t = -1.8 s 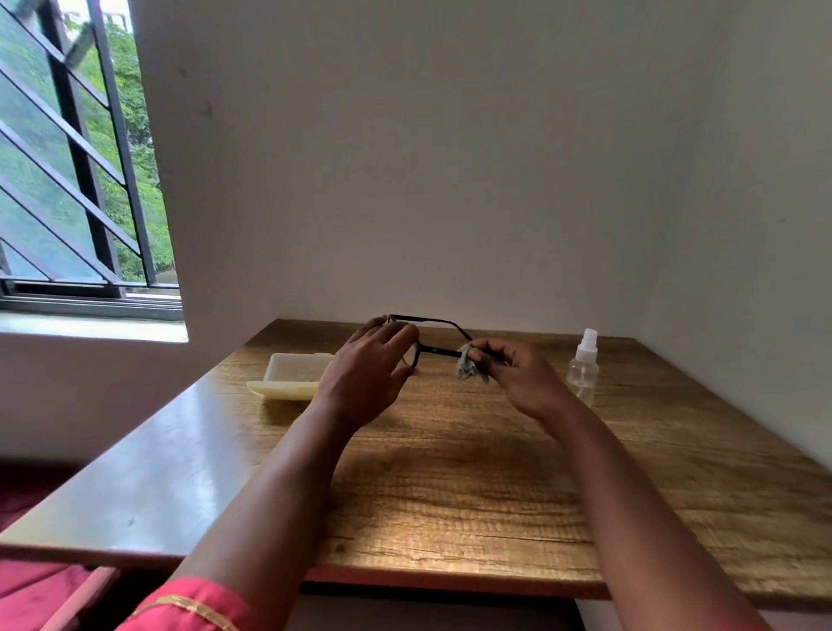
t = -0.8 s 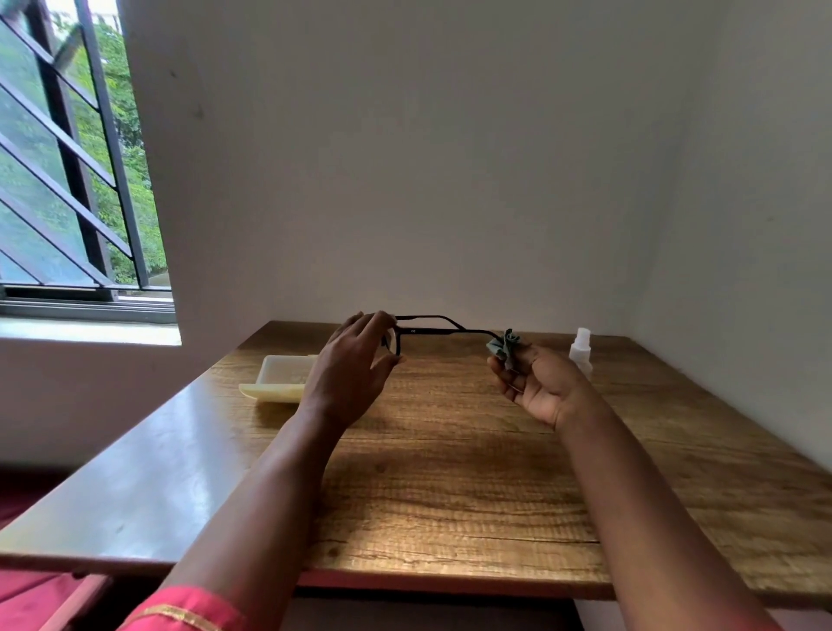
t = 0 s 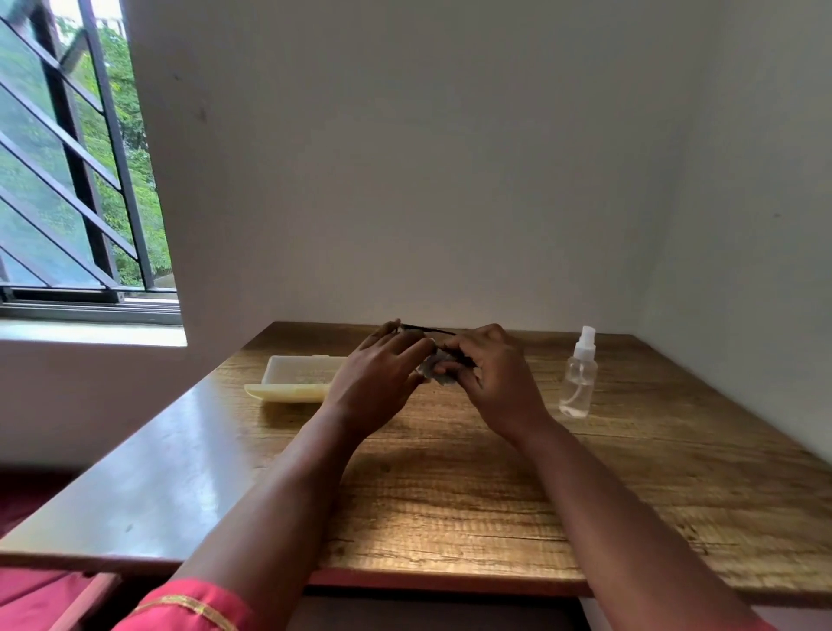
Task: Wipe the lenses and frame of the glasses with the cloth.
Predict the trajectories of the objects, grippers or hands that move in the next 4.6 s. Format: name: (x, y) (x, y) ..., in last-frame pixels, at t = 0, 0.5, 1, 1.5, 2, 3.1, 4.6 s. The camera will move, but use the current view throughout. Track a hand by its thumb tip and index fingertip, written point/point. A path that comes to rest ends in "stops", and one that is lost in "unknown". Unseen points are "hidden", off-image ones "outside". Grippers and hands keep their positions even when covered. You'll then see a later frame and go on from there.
black-framed glasses: (426, 333) (425, 342) (420, 343) (425, 348) (430, 348) (426, 341) (404, 322)
grey cleaning cloth: (438, 366) (459, 374) (489, 375) (502, 388) (453, 370) (500, 375) (505, 367)
left hand: (424, 378)/(430, 348) (413, 375)/(421, 347) (410, 370)/(413, 343) (412, 373)/(416, 345) (415, 377)/(421, 344) (414, 368)/(416, 334) (414, 345)/(389, 316)
right hand: (438, 358)/(434, 343) (455, 366)/(450, 351) (497, 365)/(482, 361) (511, 384)/(504, 377) (459, 363)/(455, 353) (511, 369)/(508, 360) (513, 361)/(513, 351)

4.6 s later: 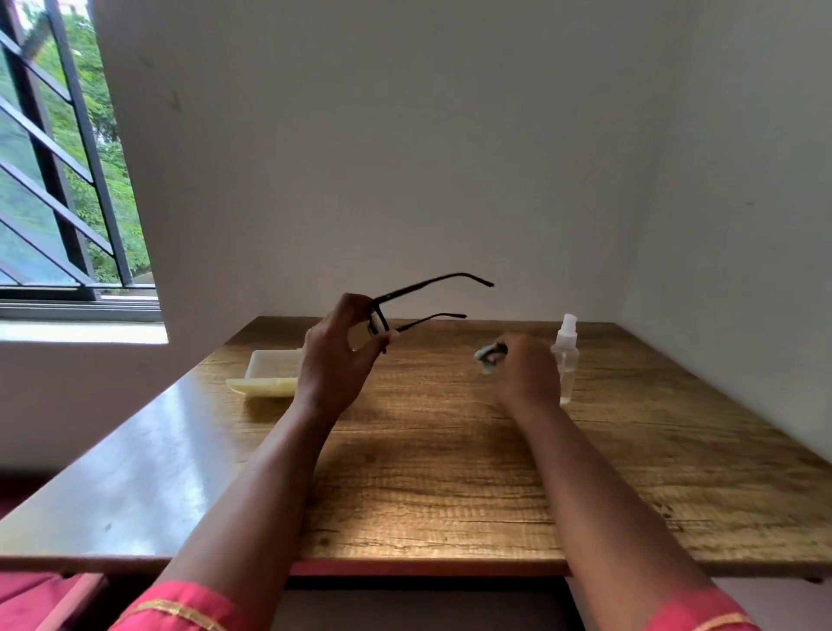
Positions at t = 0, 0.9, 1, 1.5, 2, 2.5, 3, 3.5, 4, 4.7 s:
black-framed glasses: (387, 314) (394, 334) (393, 333) (392, 333) (420, 330) (415, 331) (427, 341) (427, 338) (417, 335) (414, 334)
grey cleaning cloth: (489, 356) (439, 343) (439, 344) (439, 341) (438, 339) (427, 336) (451, 324) (460, 320) (502, 299) (461, 316)
left hand: (398, 336)/(372, 308) (359, 307)/(367, 313) (357, 303)/(367, 315) (359, 299)/(350, 307) (418, 374)/(419, 322) (398, 354)/(401, 318) (414, 357)/(413, 323) (415, 357)/(419, 317) (405, 349)/(411, 310) (401, 346)/(409, 308)
right hand: (497, 351)/(497, 341) (450, 354)/(447, 332) (447, 348)/(441, 331) (447, 345)/(439, 325) (446, 339)/(442, 325) (434, 335)/(431, 321) (458, 326)/(476, 307) (466, 325)/(493, 302) (510, 301)/(534, 288) (469, 319)/(494, 296)

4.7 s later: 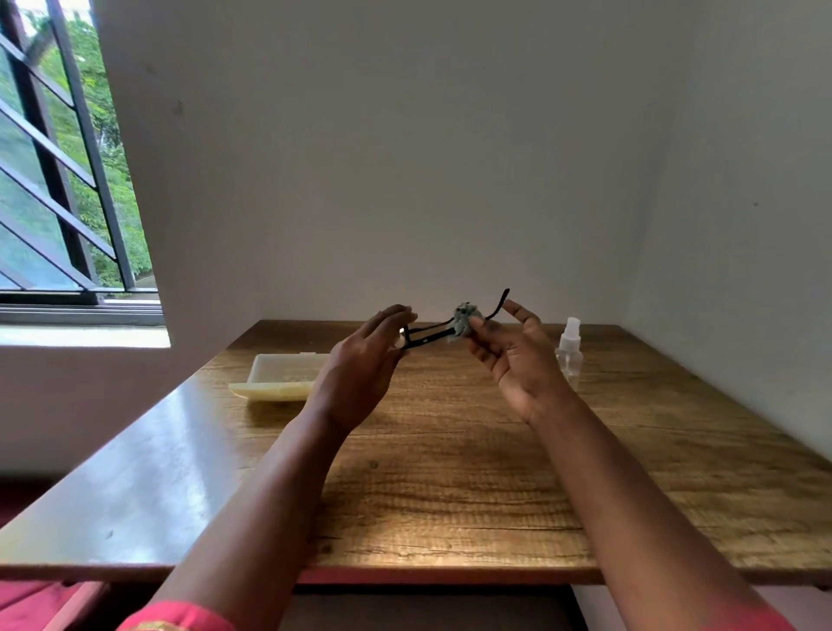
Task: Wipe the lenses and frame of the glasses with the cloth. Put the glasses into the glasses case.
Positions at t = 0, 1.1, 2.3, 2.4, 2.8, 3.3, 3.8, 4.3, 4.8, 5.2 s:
black-framed glasses: (416, 338) (414, 335) (414, 336) (414, 336) (409, 334) (410, 338) (411, 336) (399, 327) (406, 332) (415, 341)
grey cleaning cloth: (464, 320) (456, 318) (473, 314) (483, 310) (489, 302) (431, 329) (500, 299) (494, 327) (485, 388) (485, 388)
left hand: (404, 350)/(412, 312) (400, 350)/(408, 312) (402, 352)/(410, 312) (400, 351)/(410, 311) (396, 349)/(402, 309) (401, 350)/(407, 314) (398, 348)/(410, 310) (393, 335)/(386, 296) (399, 325)/(381, 299) (404, 335)/(390, 307)
right hand: (472, 323)/(497, 299) (466, 323)/(495, 299) (486, 315)/(505, 294) (496, 308)/(515, 288) (500, 299)/(521, 280) (444, 330)/(469, 300) (513, 293)/(537, 280) (503, 322)/(504, 300) (494, 328)/(492, 326) (468, 322)/(463, 318)

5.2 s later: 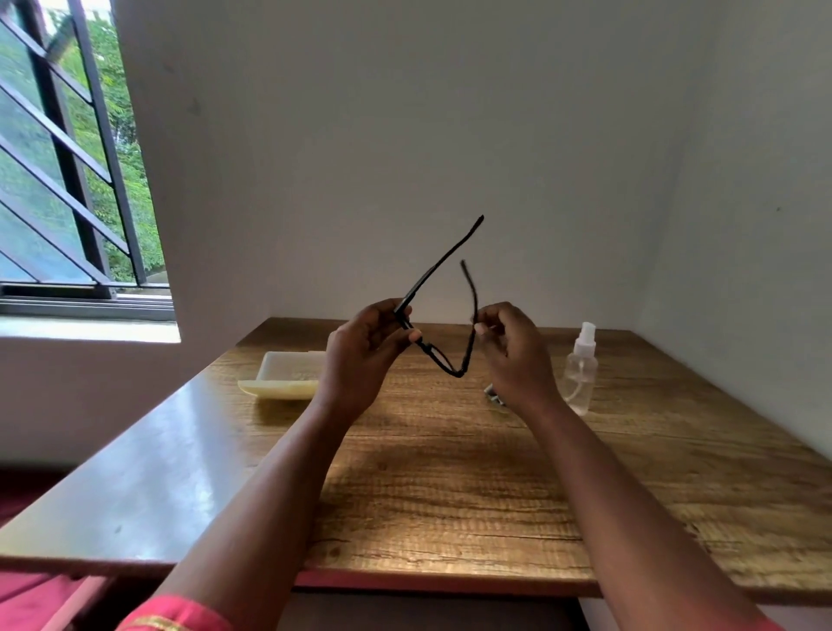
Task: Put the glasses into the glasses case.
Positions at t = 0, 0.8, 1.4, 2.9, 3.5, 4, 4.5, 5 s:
black-framed glasses: (426, 343) (434, 348) (420, 325) (438, 344) (421, 358) (398, 384) (395, 390) (396, 395)
translucent pale yellow glasses case: (290, 376) (290, 376) (290, 376) (312, 376) (395, 380) (407, 380) stops
left hand: (416, 337)/(401, 308) (430, 360)/(414, 309) (405, 319)/(386, 307) (279, 361)/(265, 360) (342, 385)/(355, 362) (349, 389)/(368, 358) (352, 388)/(370, 357) (356, 385)/(372, 362)
right hand: (480, 325)/(475, 320) (526, 306)/(520, 283) (469, 331)/(472, 307) (466, 369)/(466, 329) (452, 380)/(448, 338) (433, 402)/(427, 360) (429, 407)/(427, 369) (431, 401)/(435, 363)

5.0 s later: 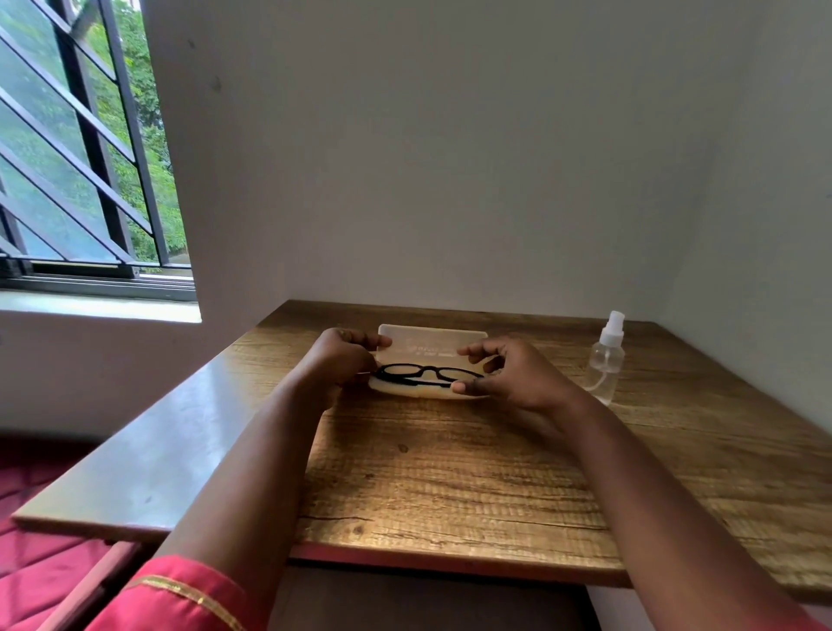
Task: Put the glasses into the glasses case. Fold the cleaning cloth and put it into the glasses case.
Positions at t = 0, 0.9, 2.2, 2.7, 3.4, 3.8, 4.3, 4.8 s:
grey cleaning cloth: (519, 381) (519, 381) (529, 382) (524, 347) (511, 351) (510, 353) (518, 344) (496, 338)
translucent pale yellow glasses case: (430, 364) (433, 364) (448, 367) stops
left hand: (376, 368)/(392, 346) (384, 348)/(390, 348) (502, 341)/(506, 328) (520, 362)/(509, 325) (501, 330)/(491, 320) (491, 327)/(496, 324) (486, 314)/(491, 310) (477, 307)/(481, 308)
right hand: (452, 386)/(457, 348) (534, 321)/(516, 324) (516, 374)/(525, 367) (528, 320)/(519, 332) (514, 320)/(505, 338) (510, 321)/(502, 341) (511, 308)/(498, 313) (509, 307)/(509, 310)

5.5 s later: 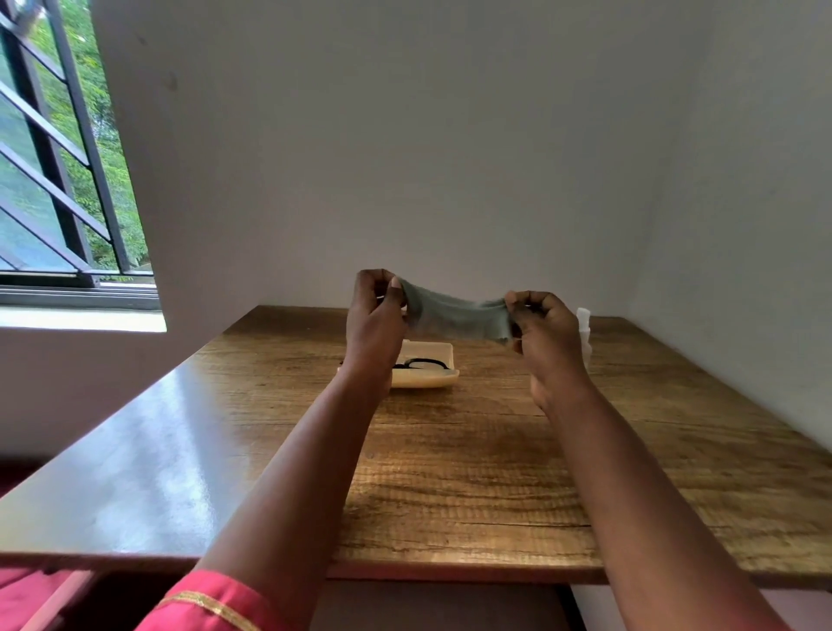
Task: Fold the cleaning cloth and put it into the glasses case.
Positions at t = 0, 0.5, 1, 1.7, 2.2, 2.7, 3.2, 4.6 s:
grey cleaning cloth: (455, 315) (447, 311) (427, 325) (460, 359) (463, 363) (473, 366) (448, 358) (425, 318)
left hand: (390, 278)/(399, 279) (390, 268)/(394, 269) (395, 269)/(404, 270) (455, 335)/(440, 286) (458, 340)/(452, 292) (463, 369)/(472, 356) (429, 339)/(450, 325) (394, 283)/(415, 268)
right hand: (509, 294)/(511, 292) (499, 312)/(487, 299) (467, 336)/(448, 309) (459, 322)/(460, 318) (465, 317)/(460, 315) (479, 316)/(490, 294) (457, 324)/(467, 311) (445, 347)/(441, 317)

